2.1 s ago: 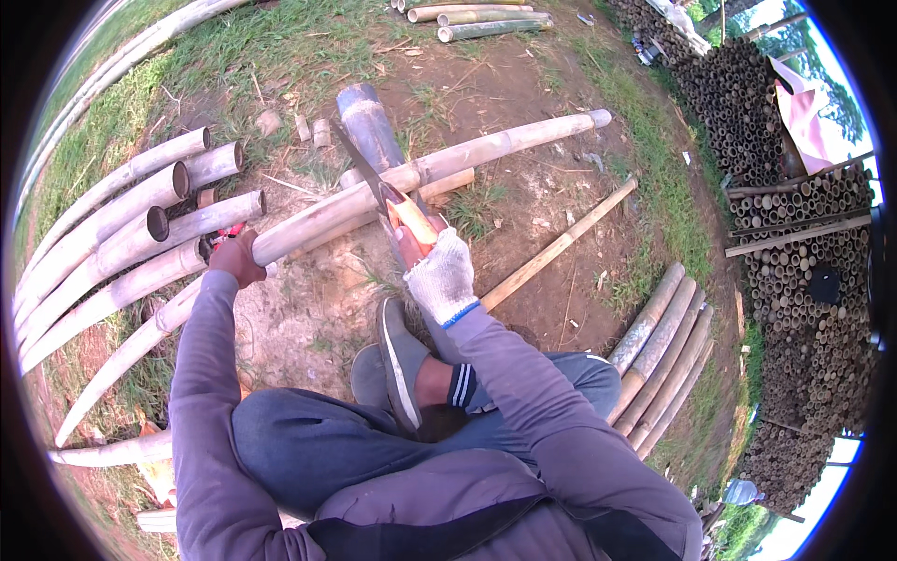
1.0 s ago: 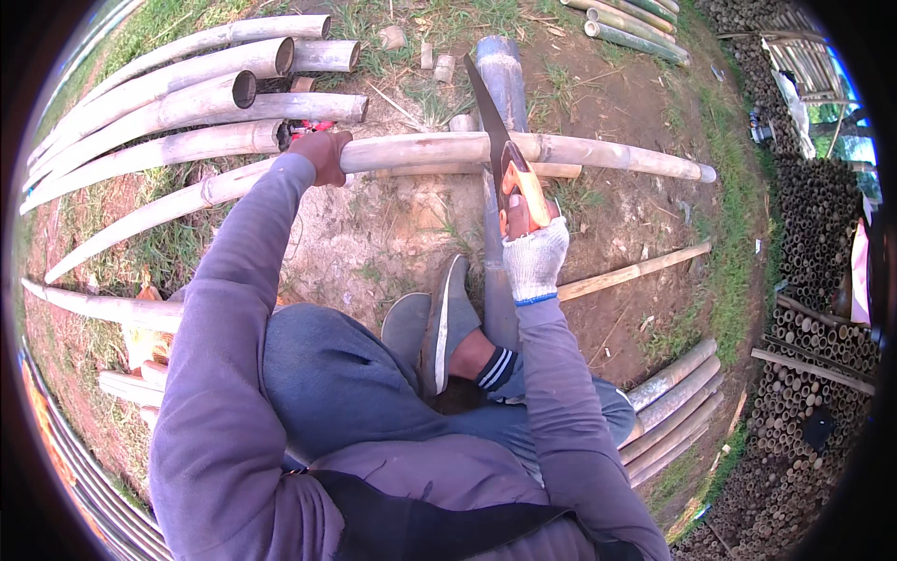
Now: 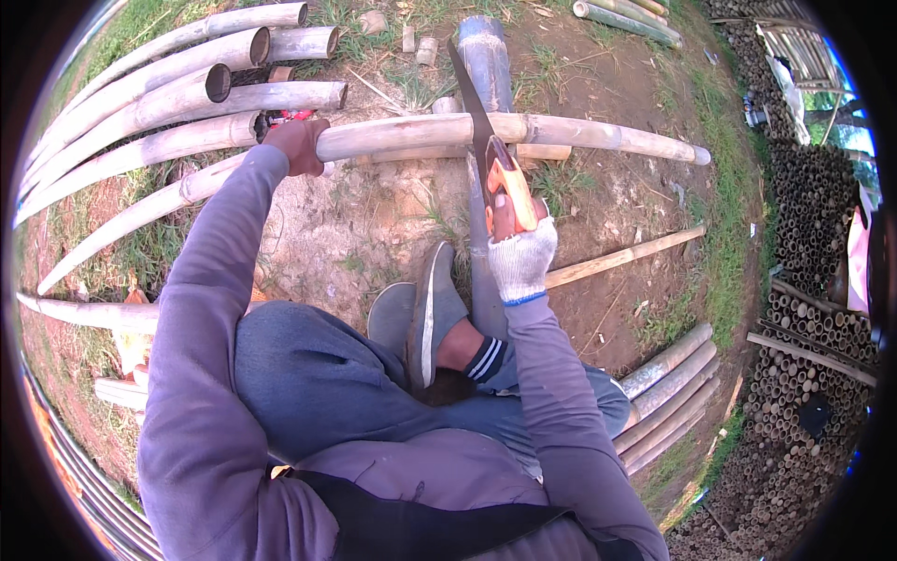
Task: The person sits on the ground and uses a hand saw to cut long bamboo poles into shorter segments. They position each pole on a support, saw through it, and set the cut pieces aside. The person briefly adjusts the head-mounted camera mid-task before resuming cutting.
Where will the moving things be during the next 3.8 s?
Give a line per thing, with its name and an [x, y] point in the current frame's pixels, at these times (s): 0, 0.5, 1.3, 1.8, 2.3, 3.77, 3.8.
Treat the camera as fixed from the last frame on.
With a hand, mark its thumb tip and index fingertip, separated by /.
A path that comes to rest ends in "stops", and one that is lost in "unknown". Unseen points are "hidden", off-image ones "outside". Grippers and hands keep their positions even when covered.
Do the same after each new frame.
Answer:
hand saw with orange handle: [489, 143] [489, 164] [495, 213] [482, 143] [482, 152] [502, 241] [496, 234]
left hand: [316, 171]/[319, 142] [316, 172]/[320, 142] [312, 177]/[316, 145] [312, 171]/[317, 142] [351, 162]/[355, 127] stops
right hand: [502, 205]/[508, 211] [503, 239]/[509, 243] [510, 285]/[515, 287] [493, 194]/[497, 199] [488, 214]/[487, 218] [522, 306]/[518, 315] [518, 294]/[516, 304]

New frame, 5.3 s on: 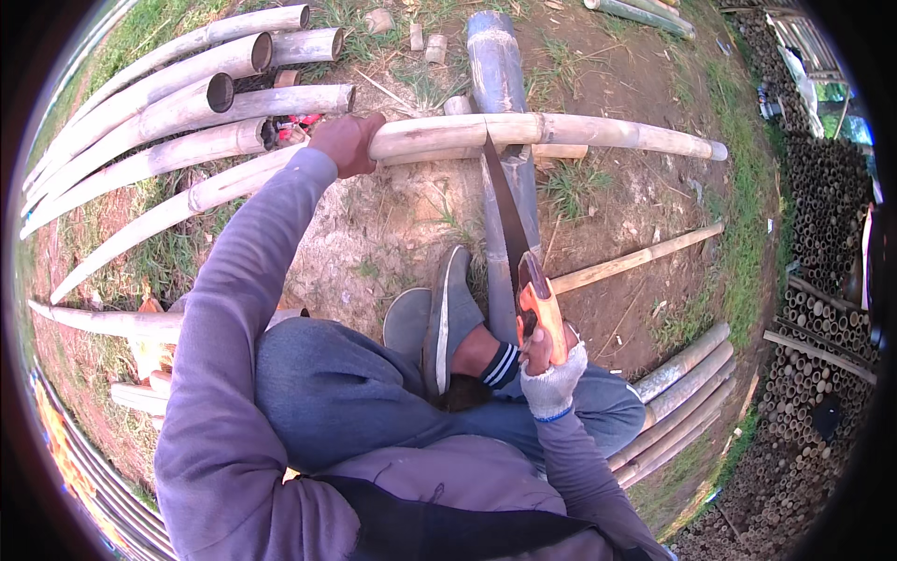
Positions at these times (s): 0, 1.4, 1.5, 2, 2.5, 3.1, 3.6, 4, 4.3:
hand saw with orange handle: [517, 245] [519, 248] [515, 235] [512, 209] [510, 173] [508, 148] [490, 194] [481, 207] [478, 208]
long pale bamboo pole: [266, 171] [266, 168] [264, 169] [271, 168] [280, 162] [269, 160] [264, 175] [410, 179] [410, 179]
short bamboo segment: hidden hidden hidden hidden hidden hidden [617, 141] [639, 150] [685, 214]
left hand: [371, 163]/[375, 129] [369, 160]/[375, 129] [369, 163]/[375, 131] [367, 164]/[374, 132] [371, 160]/[376, 128] [368, 156]/[374, 121] [363, 174]/[365, 139] [486, 149]/[491, 104] [557, 241]/[539, 195]
right hand: [532, 312]/[531, 317] [537, 311]/[537, 308] [534, 298]/[534, 298] [528, 270]/[531, 271] [528, 236]/[528, 244] [516, 206]/[518, 208] [472, 251]/[487, 250] [479, 250]/[499, 239] [599, 208]/[572, 201]

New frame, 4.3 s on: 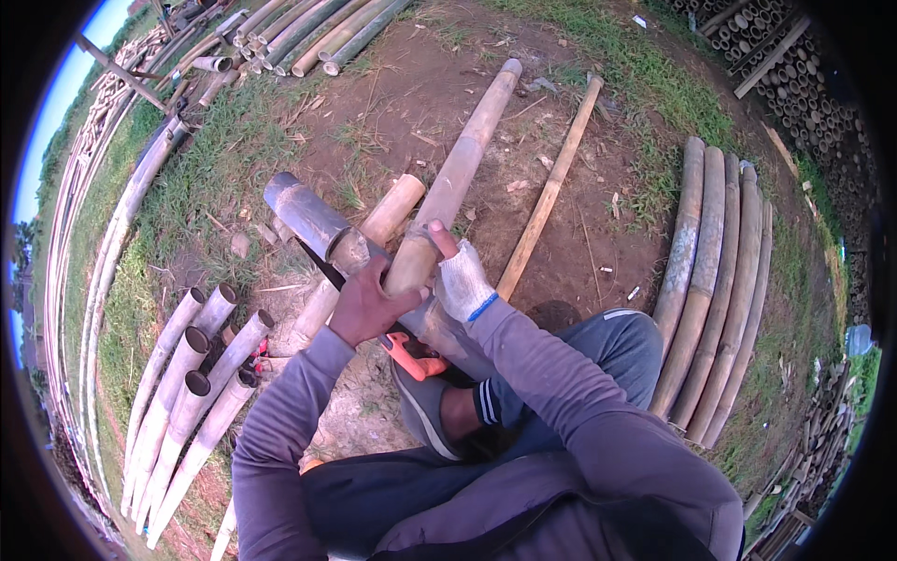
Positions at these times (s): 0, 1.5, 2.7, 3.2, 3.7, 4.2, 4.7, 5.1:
hand saw with orange handle: [376, 323] [376, 323] [376, 323] [376, 323] [439, 240] [543, 245] [615, 251] [620, 249]
long pale bamboo pole: [311, 320] [311, 320] [311, 320] [272, 432] [271, 434] [252, 390] [286, 332] [308, 302]
short bamboo segment: [462, 165] [744, 252] [725, 282] [738, 297] stops
left hand: [419, 294]/[387, 274] [294, 384]/[285, 366] [329, 403]/[317, 394] [321, 394]/[294, 372] [308, 410]/[288, 392] [303, 331]/[278, 305] [289, 331]/[264, 307] [328, 399]/[310, 361]
right hand: [432, 231]/[422, 242] [717, 332]/[728, 327] [708, 382]/[705, 392] [495, 350]/[497, 320] [483, 327]/[485, 305] [663, 289]/[667, 294] [662, 251]/[655, 255] [500, 316]/[507, 298]

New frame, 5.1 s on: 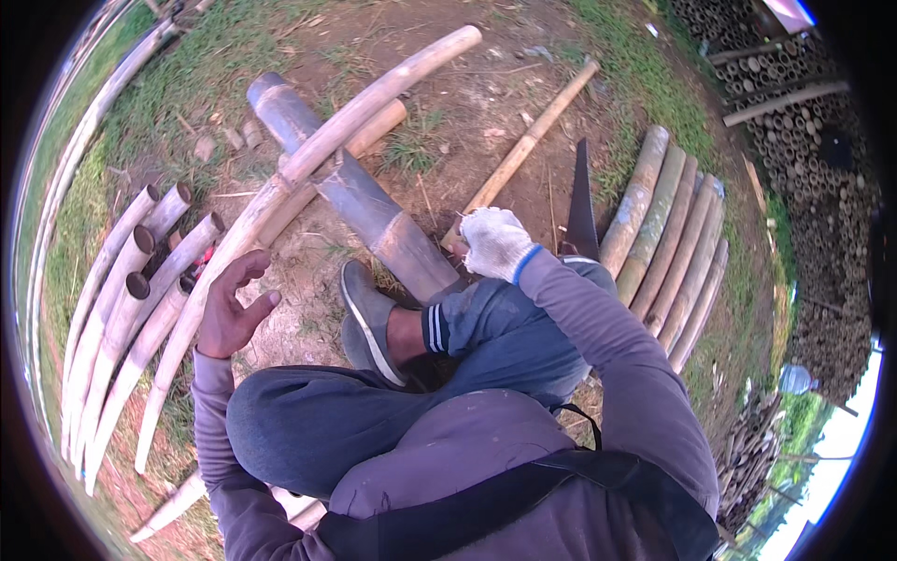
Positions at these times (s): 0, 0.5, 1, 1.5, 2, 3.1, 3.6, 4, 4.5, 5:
left hand: [279, 300]/[267, 257] outside/[687, 522] outside [577, 554]/[638, 524] outside outside/[344, 542] outside/[349, 520] [379, 541]/[377, 520] [364, 499]/[373, 484] [441, 453]/[445, 432]
right hand: [461, 250]/[471, 235] [463, 263]/[458, 243] [464, 269]/[462, 255] [509, 318]/[520, 302] [610, 521]/[582, 497] [608, 341]/[614, 338] [525, 367]/[539, 360] [512, 367]/[533, 363] [488, 392]/[490, 378] [436, 450]/[429, 436]

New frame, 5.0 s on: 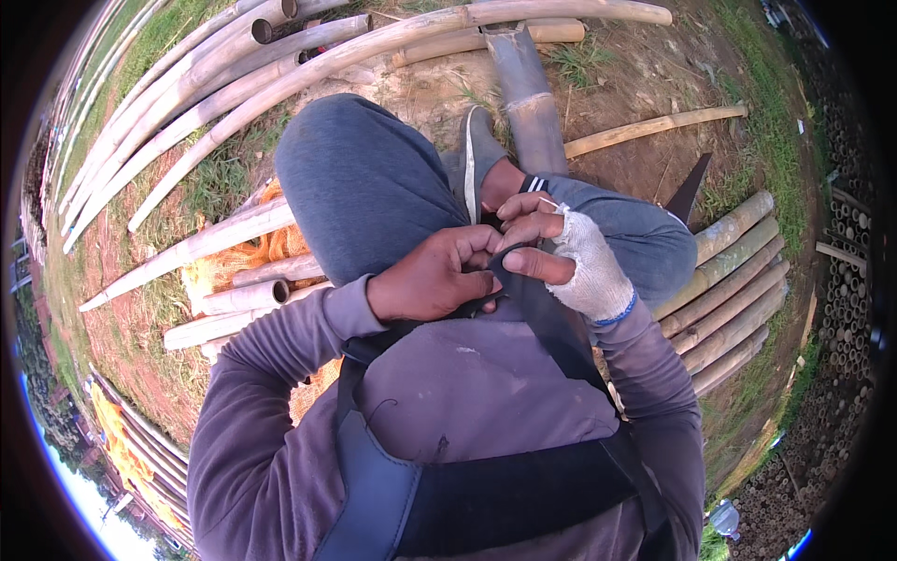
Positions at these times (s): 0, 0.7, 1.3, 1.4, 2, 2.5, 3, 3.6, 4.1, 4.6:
long pale bamboo pole: [364, 45] [364, 45] [364, 45] [378, 41] [472, 50] [429, 55] [422, 47] [467, 33] [446, 46] [468, 32]
thin flat bamboo measuring stick: [659, 123] [659, 123] [659, 123] [659, 123] [659, 123] [659, 123] [658, 124] [696, 101] [699, 67] [655, 47]
left hand: [494, 288]/[511, 267] [481, 274]/[495, 257] [345, 53]/[336, 32] [330, 82]/[322, 46] [433, 79]/[440, 33] [327, 122]/[320, 82] [343, 87]/[335, 72] [373, 75]/[374, 46] [293, 126]/[287, 96] [361, 89]/[353, 50]
right hand: [507, 265]/[507, 248] [523, 276]/[524, 263] [562, 174]/[572, 173] [560, 173]/[568, 171] [497, 44]/[494, 62] [604, 57]/[604, 64] [588, 156]/[599, 171] [631, 131]/[628, 139] [615, 108]/[617, 108] [571, 84]/[576, 81]

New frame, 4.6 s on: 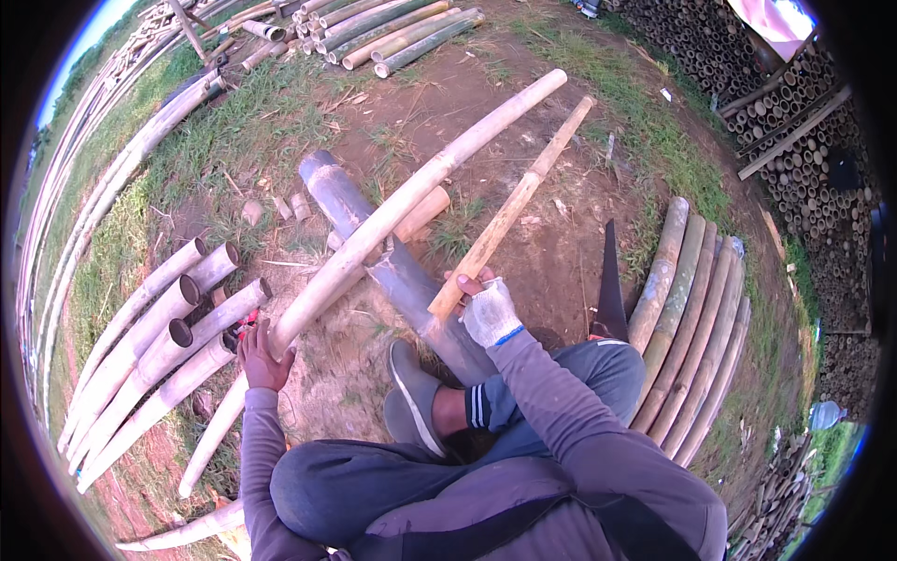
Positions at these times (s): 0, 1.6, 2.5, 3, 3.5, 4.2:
hand saw with orange handle: [610, 295] [610, 295] [604, 300] [608, 297] [662, 314] [368, 302]
long pale bamboo pole: [350, 255] [290, 323] [354, 259] [332, 274] [304, 304] [307, 296]
thin flat bamboo measuring stick: [514, 205] [546, 244] [553, 231] stops
left hand: [290, 353]/[265, 319] [318, 343]/[292, 311] [322, 323]/[297, 298] [307, 329]/[279, 293] [279, 336]/[275, 311] [280, 340]/[268, 310]
right hand: [460, 278]/[463, 266] [535, 285]/[537, 278] [607, 366]/[616, 357] [611, 379]/[617, 370] [677, 328]/[684, 322] [446, 316]/[448, 291]

